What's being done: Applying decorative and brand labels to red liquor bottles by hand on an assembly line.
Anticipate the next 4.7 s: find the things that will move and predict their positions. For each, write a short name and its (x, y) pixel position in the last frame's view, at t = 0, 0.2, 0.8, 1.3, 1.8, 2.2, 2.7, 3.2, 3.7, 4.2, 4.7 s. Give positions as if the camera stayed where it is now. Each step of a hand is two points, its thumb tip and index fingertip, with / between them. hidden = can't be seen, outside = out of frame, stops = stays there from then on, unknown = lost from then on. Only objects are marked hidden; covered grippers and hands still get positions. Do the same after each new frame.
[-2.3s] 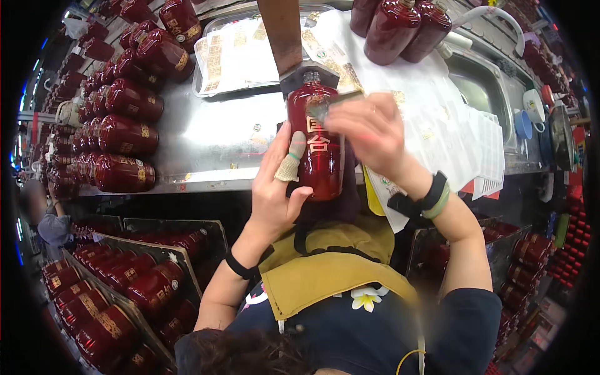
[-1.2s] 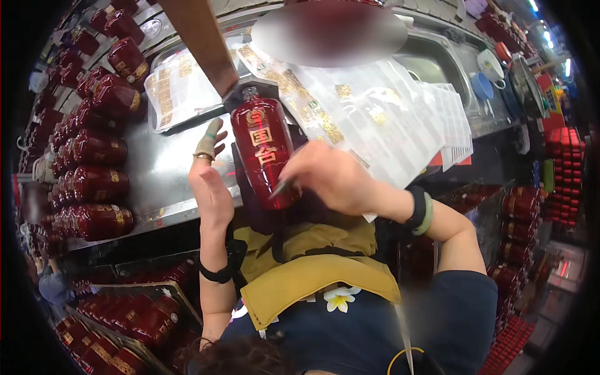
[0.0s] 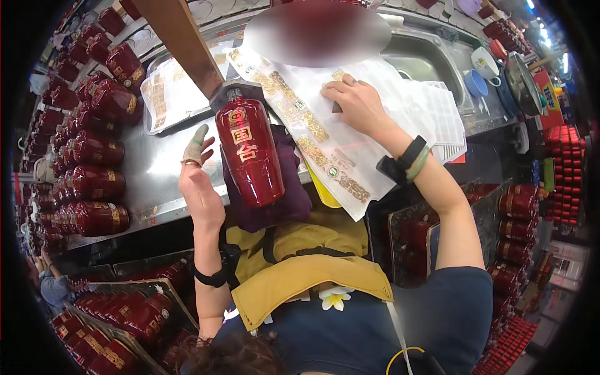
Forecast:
dark flat scraper card: (337, 106) (349, 112) (398, 131) (379, 129) (343, 125) (284, 122) (313, 155) (309, 153) stops
gold band decal with green round emblem: (298, 104) (298, 104) (347, 109) (378, 90) (381, 85) (236, 179) (258, 171) stops
left hand: (191, 170)/(204, 129) (193, 167)/(205, 127) (194, 170)/(210, 125) (193, 174)/(203, 132) (279, 204)/(225, 139) (195, 160)/(226, 110) (235, 178)/(231, 162) (236, 172)/(228, 155) stops
right hand: (338, 107)/(323, 94) (346, 113)/(332, 96) (396, 130)/(378, 124) (391, 90)/(396, 74) (388, 77)/(396, 78) (237, 149)/(247, 144) (286, 167)/(292, 163) (283, 158)/(289, 154) stops

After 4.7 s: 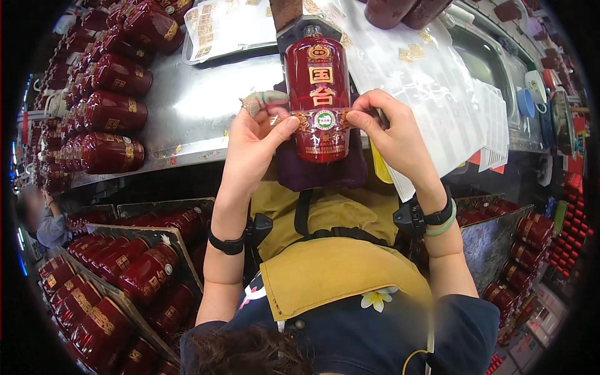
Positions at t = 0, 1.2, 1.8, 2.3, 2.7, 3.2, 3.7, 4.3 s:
red liquor bottle with gold characters: (319, 97) (319, 95) (319, 96) (319, 96) (320, 95) (317, 98) (299, 100) (302, 92)
dark flat scraper card: (380, 117) (383, 97) (371, 114) (372, 109) (341, 134) (375, 116) (348, 111) (362, 95)
gold band decal with green round emblem: (324, 120) (325, 118) (324, 118) (325, 117) (326, 117) (324, 119) (289, 120) (293, 108)
left hand: (295, 120)/(286, 101) (306, 125)/(284, 81) (316, 137)/(287, 81) (313, 132)/(286, 83) (293, 113)/(285, 83) (312, 129)/(285, 84) (270, 136)/(241, 92) (298, 163)/(274, 121)
right hand: (350, 116)/(358, 114) (354, 102)/(352, 85) (335, 133)/(343, 96) (363, 103)/(367, 71) (345, 174)/(332, 167) (377, 115)/(390, 88) (348, 114)/(357, 93) (357, 103)/(369, 82)

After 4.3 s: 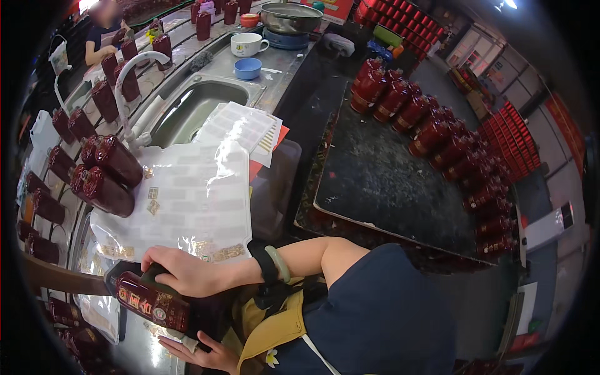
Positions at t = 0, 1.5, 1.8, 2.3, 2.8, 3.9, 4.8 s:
dark flat scraper card: (156, 277) hidden (176, 272) (177, 276) hidden hidden (173, 312)
gold band decal with green round emblem: (160, 314) (169, 308) (171, 308) (173, 306) (167, 310) (160, 310) (169, 310)
left hand: (199, 328)/(165, 328) (194, 311)/(146, 317) (199, 311)/(150, 319) (199, 313)/(156, 316) (198, 313)/(157, 305) (188, 306)/(148, 314) (193, 314)/(150, 313)
right hand: (161, 282)/(148, 269) (169, 293)/(160, 269) (166, 295)/(158, 272) (171, 301)/(157, 274) (154, 279)/(151, 280) (164, 290)/(157, 280) (183, 302)/(173, 308)

